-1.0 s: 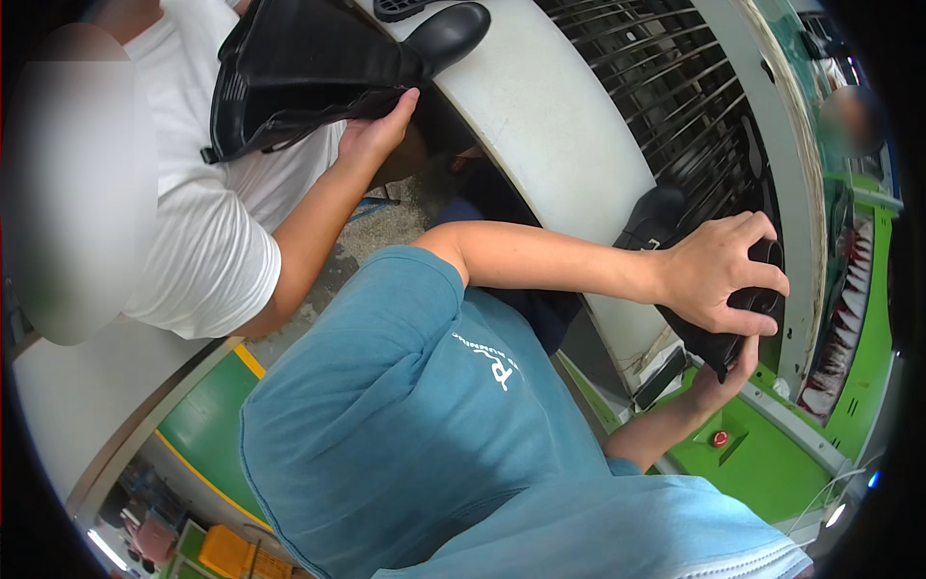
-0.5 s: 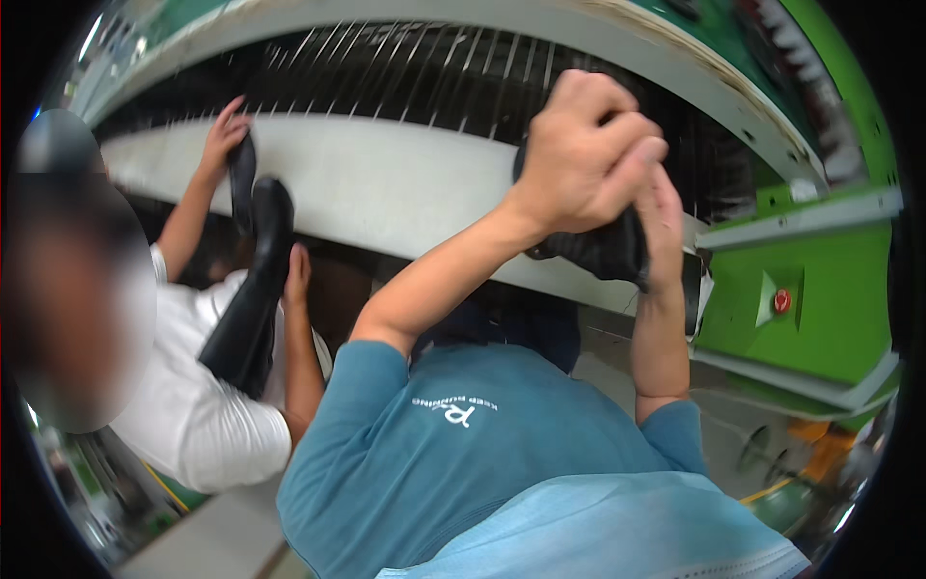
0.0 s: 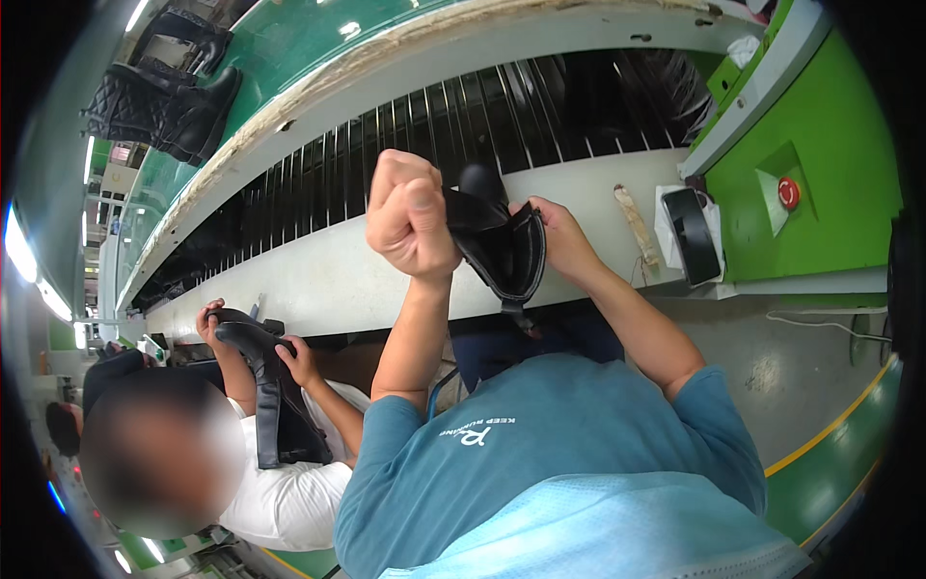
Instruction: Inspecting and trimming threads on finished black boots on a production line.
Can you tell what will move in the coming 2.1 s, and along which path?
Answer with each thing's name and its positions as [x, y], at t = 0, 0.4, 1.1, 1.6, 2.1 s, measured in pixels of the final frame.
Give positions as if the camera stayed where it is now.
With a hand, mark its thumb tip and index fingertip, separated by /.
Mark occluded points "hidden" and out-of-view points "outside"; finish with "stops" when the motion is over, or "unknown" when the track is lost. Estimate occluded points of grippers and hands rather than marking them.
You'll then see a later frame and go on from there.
tall black boot with buckles: [496, 240] [490, 240] [580, 274] [606, 259] [623, 256]
left hand: [427, 180]/[441, 204] [416, 192]/[484, 180] [509, 15]/[477, 5] outside [393, 150]/[411, 135]
right hand: [509, 210]/[514, 225] [514, 207]/[517, 228] [568, 180]/[541, 198] [594, 173]/[546, 198] [602, 168]/[554, 187]

